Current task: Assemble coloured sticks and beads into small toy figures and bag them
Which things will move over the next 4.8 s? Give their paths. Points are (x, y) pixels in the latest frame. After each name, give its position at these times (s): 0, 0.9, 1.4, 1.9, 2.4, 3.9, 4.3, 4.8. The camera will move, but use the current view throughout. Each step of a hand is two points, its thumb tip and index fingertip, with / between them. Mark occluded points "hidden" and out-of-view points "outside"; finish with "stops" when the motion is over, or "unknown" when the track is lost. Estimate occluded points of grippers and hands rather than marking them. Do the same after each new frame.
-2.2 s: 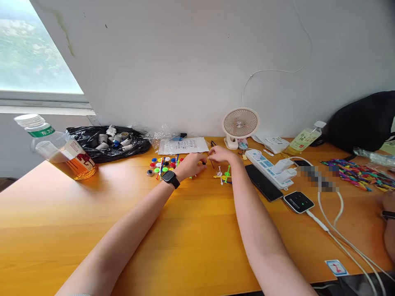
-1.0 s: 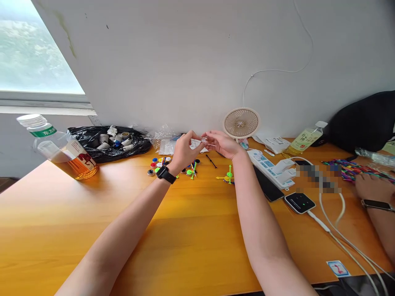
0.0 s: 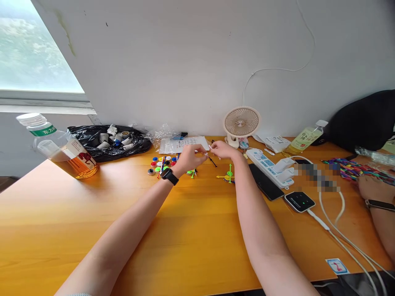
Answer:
white stick: (209, 148) (217, 163) stops
white round bead: (202, 151) (204, 160) stops
green stick: (230, 173) (230, 170) (229, 161) (217, 154) (199, 137) (213, 164) stops
green round bead: (230, 173) (230, 171) (229, 161) (217, 154) (200, 138) hidden hidden hidden
yellow stick: (225, 177) (225, 177) (225, 177) (225, 177) (225, 177) (226, 177) (230, 170) (210, 149)
yellow round bead: (227, 178) (227, 178) (227, 178) (227, 178) (227, 178) (227, 177) (229, 169) (209, 149)
left hand: (207, 156)/(207, 155) (196, 163)/(199, 160) (204, 162)/(202, 161) (204, 154)/(205, 152) (205, 142)/(201, 139) (201, 166)/(200, 165) (202, 163)/(202, 160) (210, 153)/(210, 151)
right hand: (209, 153)/(211, 154) (226, 167)/(224, 162) (230, 155)/(225, 151) (219, 147)/(214, 145) (200, 139)/(200, 136) (229, 181)/(226, 175) (225, 169)/(224, 167) (208, 151)/(209, 150)

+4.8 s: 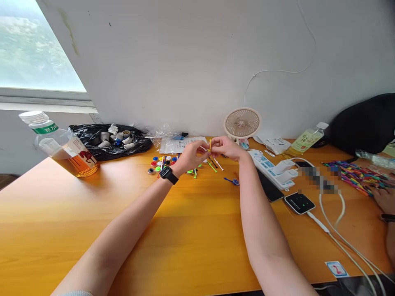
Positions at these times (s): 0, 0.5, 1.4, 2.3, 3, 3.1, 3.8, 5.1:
yellow stick: (210, 149) (213, 160) stops
yellow round bead: (209, 150) (207, 165) stops
blue stick: (232, 181) (232, 181) (236, 182) (203, 134) (205, 135) (204, 134) (209, 155) (211, 163)
blue round bead: (236, 182) (236, 182) (235, 181) (201, 135) (202, 136) (202, 136) (202, 149) (200, 169)
left hand: (210, 154)/(210, 151) (210, 170)/(212, 168) (230, 181)/(238, 173) (204, 140)/(201, 141) (208, 140)/(205, 136) (207, 140)/(206, 135) (203, 153)/(203, 152) (206, 178)/(206, 177)
right hand: (208, 151)/(209, 150) (213, 161)/(214, 160) (228, 145)/(227, 144) (199, 138)/(197, 134) (203, 136)/(203, 134) (204, 138)/(203, 133) (201, 151)/(200, 149) (210, 162)/(209, 160)

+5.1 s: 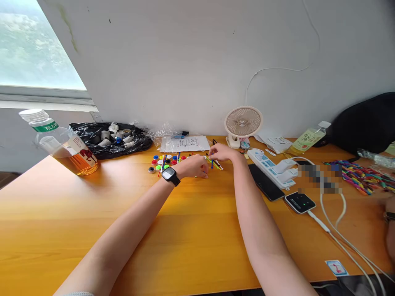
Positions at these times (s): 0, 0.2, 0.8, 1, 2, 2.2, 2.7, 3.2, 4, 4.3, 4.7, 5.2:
red stick: (243, 183) (243, 183) (243, 183) (235, 174) (202, 136) (205, 140) (214, 160) (212, 163) (210, 169) (209, 168) hidden hidden
red round bead: (242, 180) (242, 180) (242, 180) (235, 171) (202, 136) (201, 140) (205, 167) stops
left hand: (207, 177)/(207, 177) (201, 173)/(204, 169) (233, 186)/(243, 176) (244, 189)/(251, 183) (206, 142)/(202, 138) (207, 147)/(201, 144) (208, 174)/(210, 172) (189, 169)/(192, 161) (175, 140)/(174, 136) (165, 127)/(164, 126) (167, 131)/(165, 131) (156, 172)/(149, 178)
right hand: (211, 161)/(210, 159) (208, 166)/(206, 163) (231, 136)/(230, 138) (244, 122)/(240, 121) (201, 138)/(200, 136) (202, 140)/(200, 140) (213, 161)/(211, 157) (212, 166)/(212, 161) (205, 161)/(210, 159) (206, 143)/(206, 142) (197, 185)/(194, 187) (185, 196)/(184, 196)

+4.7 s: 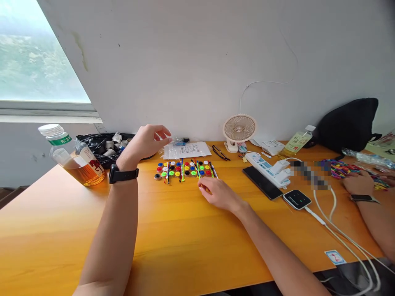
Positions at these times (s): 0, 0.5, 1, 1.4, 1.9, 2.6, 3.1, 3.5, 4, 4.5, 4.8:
left hand: (173, 142)/(171, 142) (163, 180)/(156, 186) (164, 179)/(162, 180) (165, 184)/(163, 187) (170, 192)/(161, 197) (169, 185)/(169, 172) (171, 186)/(171, 171) (170, 185)/(170, 170) (169, 184)/(170, 169) (168, 178)/(164, 181) (170, 177)/(164, 183)
right hand: (202, 189)/(200, 192) (192, 201)/(191, 201) (191, 203)/(190, 203) (191, 202)/(189, 202) (191, 205)/(190, 206) stops

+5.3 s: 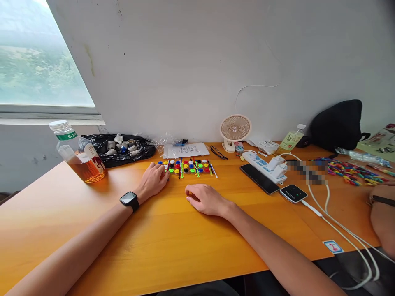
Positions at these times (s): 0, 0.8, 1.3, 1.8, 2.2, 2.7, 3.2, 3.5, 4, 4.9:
white stick: (168, 167) (163, 164) (189, 181) (194, 183) (201, 187) (200, 188) (199, 191) (198, 190) (199, 188) (187, 185)
left hand: (169, 171)/(164, 177) (165, 168)/(163, 175) (183, 188)/(180, 194) (182, 186)/(181, 184) (170, 174)/(170, 165) (169, 174)/(171, 166) (168, 171)/(168, 164) (170, 170)/(172, 167) (191, 201)/(192, 193) (184, 186)/(186, 188)
right hand: (189, 198)/(189, 198) (188, 196)/(187, 193) (188, 183)/(189, 183) (191, 183)/(196, 188) (205, 190)/(206, 192) (203, 189)/(204, 192) (208, 192)/(207, 194) (207, 191)/(206, 193) (206, 188)/(206, 191) (191, 187)/(190, 187)

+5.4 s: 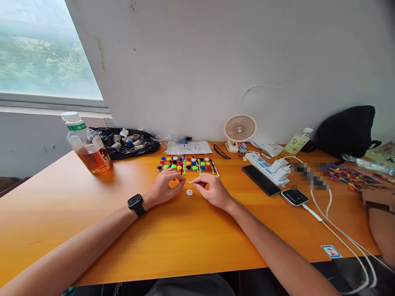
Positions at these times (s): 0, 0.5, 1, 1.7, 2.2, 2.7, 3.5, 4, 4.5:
white stick: (189, 182) (185, 189) (184, 189) (187, 187) (190, 188) (192, 188) (189, 189) stops
left hand: (185, 181)/(186, 183) (191, 196)/(189, 193) (187, 189)/(187, 189) (183, 186)/(186, 187) (180, 193)/(188, 192) (184, 198)/(188, 190) (184, 189)/(188, 190) (188, 190)/(190, 191) (188, 190)/(191, 183)
right hand: (195, 183)/(191, 185) (193, 188)/(189, 189) (191, 187)/(188, 189) (192, 188)/(188, 190) (194, 189)/(188, 193) (194, 180)/(193, 177) (190, 189)/(191, 188) stops

